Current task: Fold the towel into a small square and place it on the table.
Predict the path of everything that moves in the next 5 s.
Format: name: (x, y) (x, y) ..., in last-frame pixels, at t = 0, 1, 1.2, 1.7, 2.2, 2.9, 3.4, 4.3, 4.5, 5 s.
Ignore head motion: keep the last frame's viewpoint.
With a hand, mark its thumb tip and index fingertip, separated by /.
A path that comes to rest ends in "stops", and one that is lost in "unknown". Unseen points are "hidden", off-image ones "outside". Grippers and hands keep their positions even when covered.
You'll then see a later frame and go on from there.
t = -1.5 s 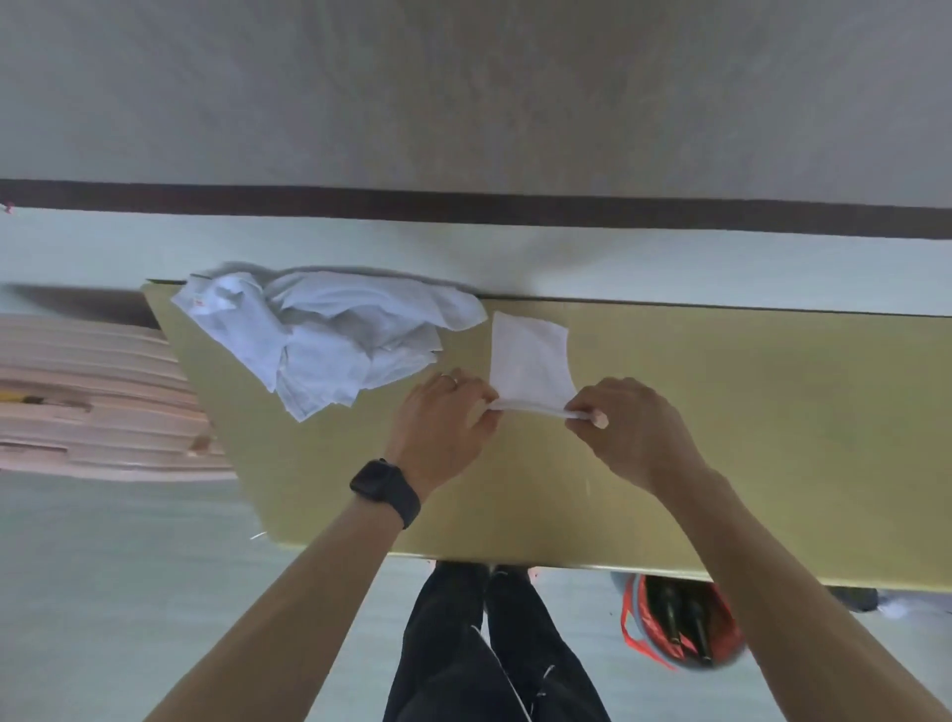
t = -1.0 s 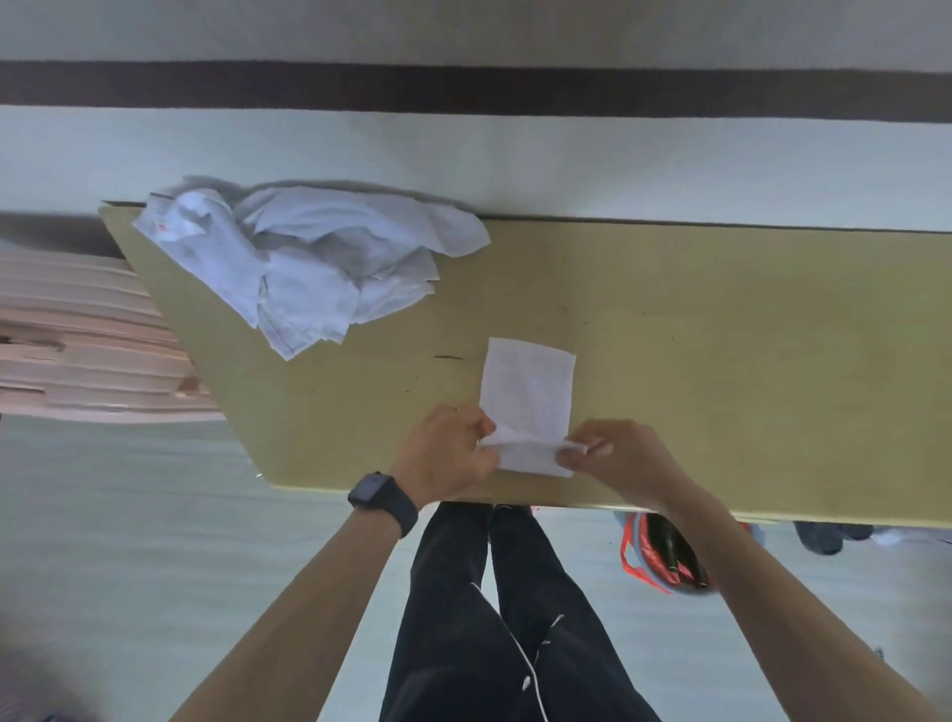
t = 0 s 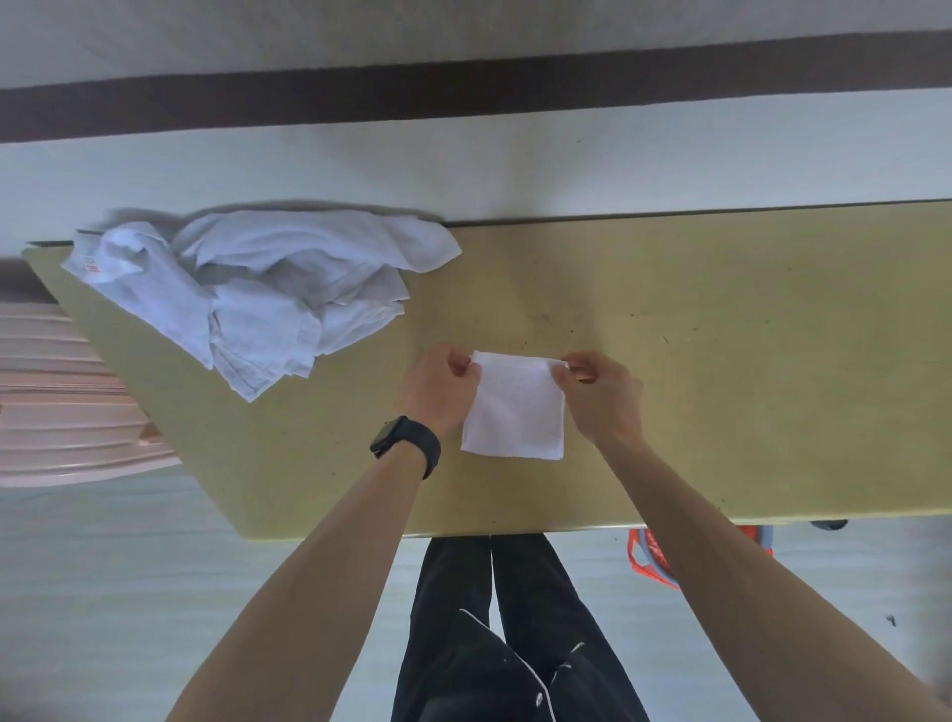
small white towel: (515, 405) (499, 414) (514, 413) (516, 412) (514, 440) (476, 438) outside hidden hidden hidden
left hand: (472, 361)/(468, 362) (465, 421)/(451, 392) (498, 424)/(495, 377) (497, 423)/(480, 370) (478, 427)/(447, 447) (445, 450)/(431, 439) outside unknown
right hand: (562, 363)/(562, 358) (536, 412)/(537, 366) (530, 418)/(540, 374) (536, 420)/(555, 368) (540, 457)/(572, 454) (509, 423)/(509, 411) outside unknown

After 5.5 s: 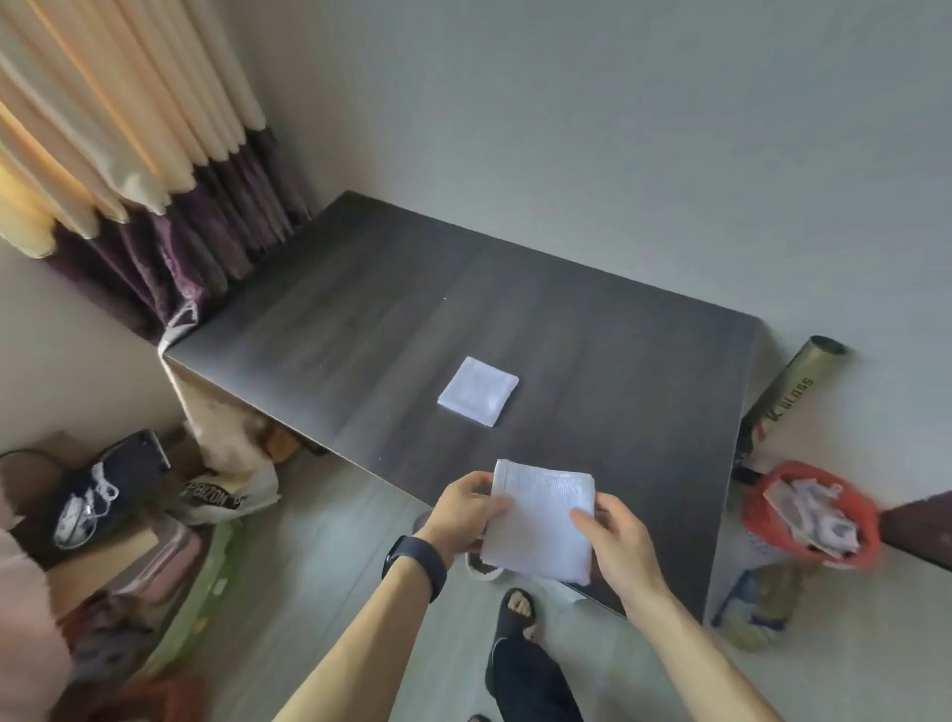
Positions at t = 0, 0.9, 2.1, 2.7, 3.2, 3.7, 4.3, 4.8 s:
small white towel: (540, 521) (559, 424) (567, 422) (567, 422) hidden hidden hidden hidden
left hand: (508, 499)/(508, 492) (534, 407)/(538, 401) (559, 430)/(574, 408) outside unknown
right hand: (576, 516)/(573, 512) (588, 425)/(591, 422) (607, 432)/(621, 420) outside unknown

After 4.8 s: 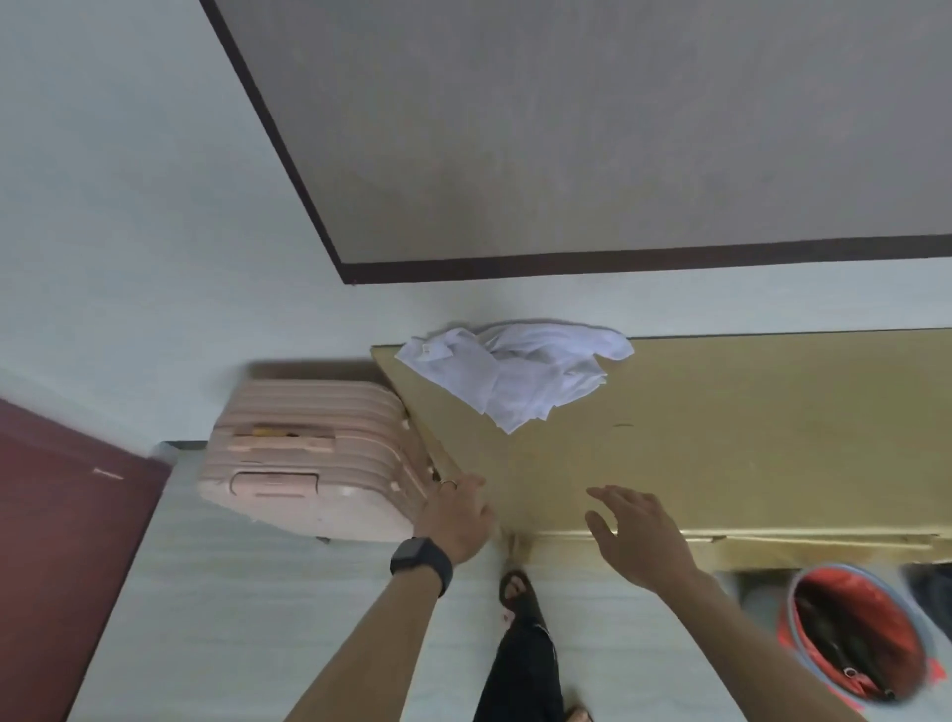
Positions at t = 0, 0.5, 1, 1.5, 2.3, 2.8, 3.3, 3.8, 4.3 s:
small white towel: (451, 363) (451, 363) (456, 349) (543, 322) (686, 310) (710, 410) (731, 393) (685, 404) (674, 469)
left hand: (487, 502)/(481, 475) (488, 407)/(475, 390) (482, 362)/(475, 370) (556, 261)/(550, 269) (624, 264)/(612, 280) (632, 397)/(624, 404) (654, 333)/(648, 343) (646, 433)/(641, 437) (617, 479)/(617, 480)
right hand: (591, 511)/(589, 486) (565, 441)/(577, 412) (559, 449)/(574, 412) (555, 273)/(564, 241) (780, 282)/(766, 274) (793, 392)/(782, 389) (821, 328)/(810, 328) (784, 441)/(776, 440) (755, 494)/(755, 500)

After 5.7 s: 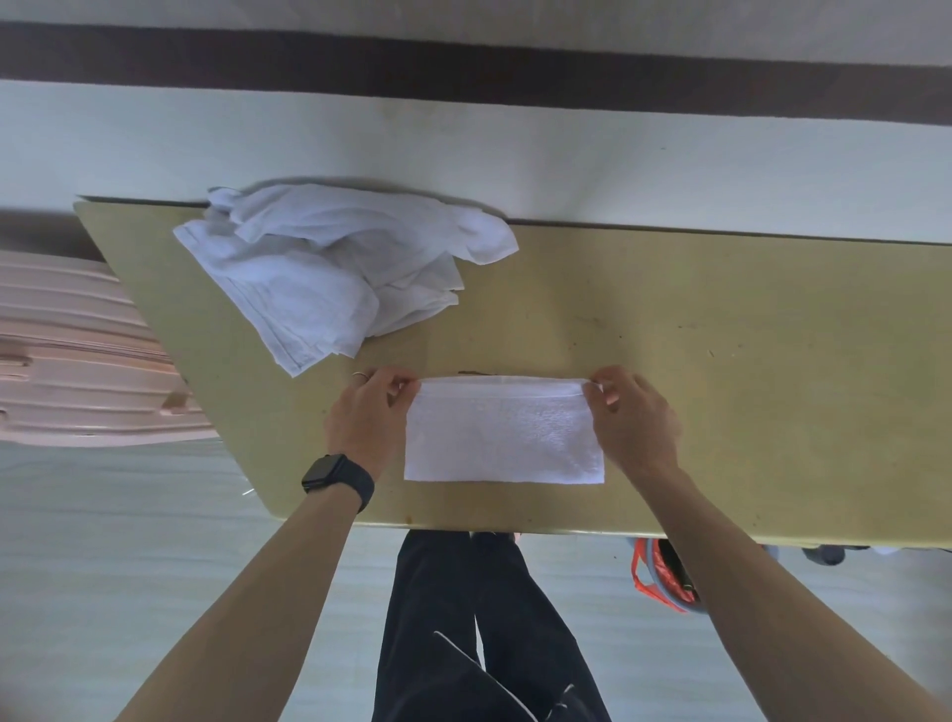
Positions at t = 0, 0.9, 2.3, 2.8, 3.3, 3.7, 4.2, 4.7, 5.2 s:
small white towel: (503, 430) (503, 431) (501, 430) (502, 430) (532, 389) (528, 405) (519, 459) (520, 419) (524, 408)
left hand: (410, 382)/(411, 380) (451, 384)/(450, 388) (479, 439)/(455, 381) (462, 436)/(445, 410) (507, 457)/(509, 435) (482, 531)/(489, 480) (464, 534)/(484, 531) (484, 392)/(482, 383) (493, 351)/(488, 338)
right hand: (593, 383)/(594, 384) (555, 387)/(554, 390) (532, 428)/(556, 378) (573, 463)/(589, 427) (538, 329)/(540, 294) (528, 550)/(543, 479) (560, 548)/(548, 532) (555, 390)/(554, 397) (579, 374)/(576, 374)

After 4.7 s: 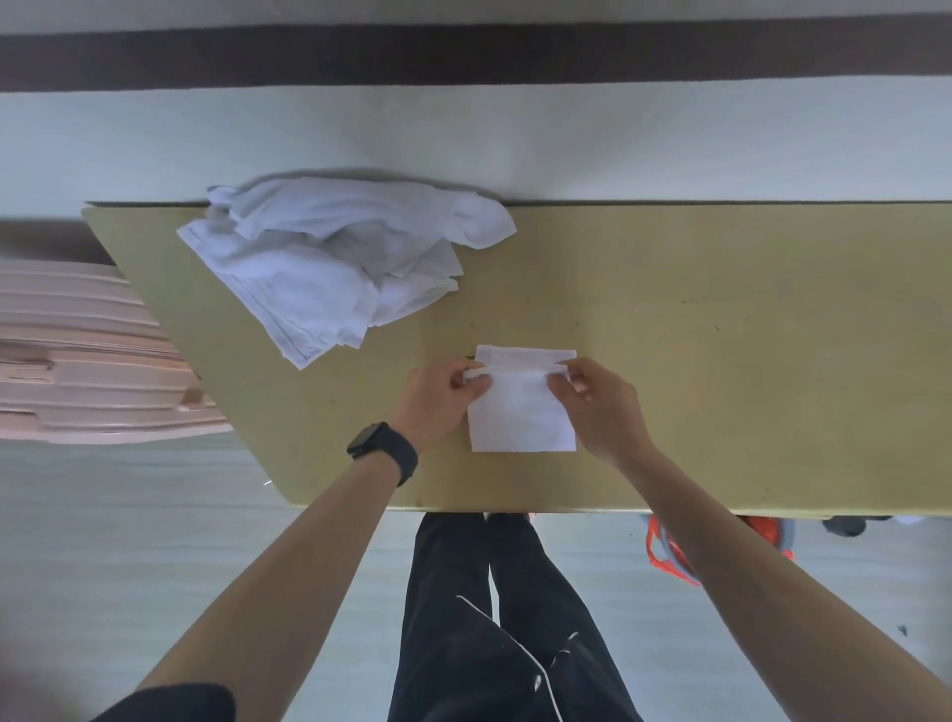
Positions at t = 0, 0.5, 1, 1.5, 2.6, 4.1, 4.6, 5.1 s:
small white towel: (522, 402) (526, 392) (529, 389) (526, 389) (528, 388) hidden hidden outside
left hand: (486, 377)/(484, 368) (494, 336)/(488, 323) (499, 337)/(488, 318) (516, 395)/(512, 342) (504, 362)/(476, 370) unknown
right hand: (556, 372)/(556, 379) (580, 355)/(578, 355) (577, 349)/(586, 351) (539, 394)/(557, 351) (553, 378)/(573, 371) unknown

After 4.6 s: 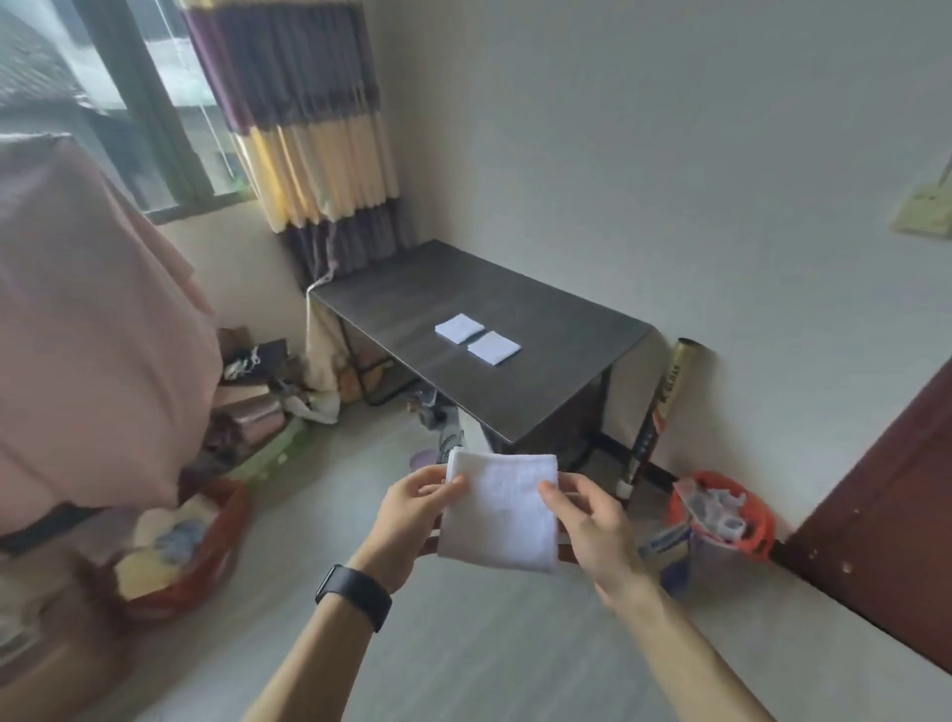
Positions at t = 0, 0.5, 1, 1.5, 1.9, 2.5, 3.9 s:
small white towel: (501, 511) (431, 404) (416, 378) (435, 333) (456, 322) (461, 328) (461, 315)
left hand: (467, 481)/(472, 482) (405, 388)/(412, 388) (399, 369)/(402, 369) (422, 323)/(424, 324) (448, 311)/(452, 312) (455, 317)/(458, 318) (455, 315)/(470, 307)
right hand: (547, 486)/(540, 487) (450, 391)/(451, 381) (434, 365)/(432, 366) (449, 323)/(452, 326) (471, 316)/(470, 321) (476, 324)/(476, 330) (465, 320)/(479, 317)

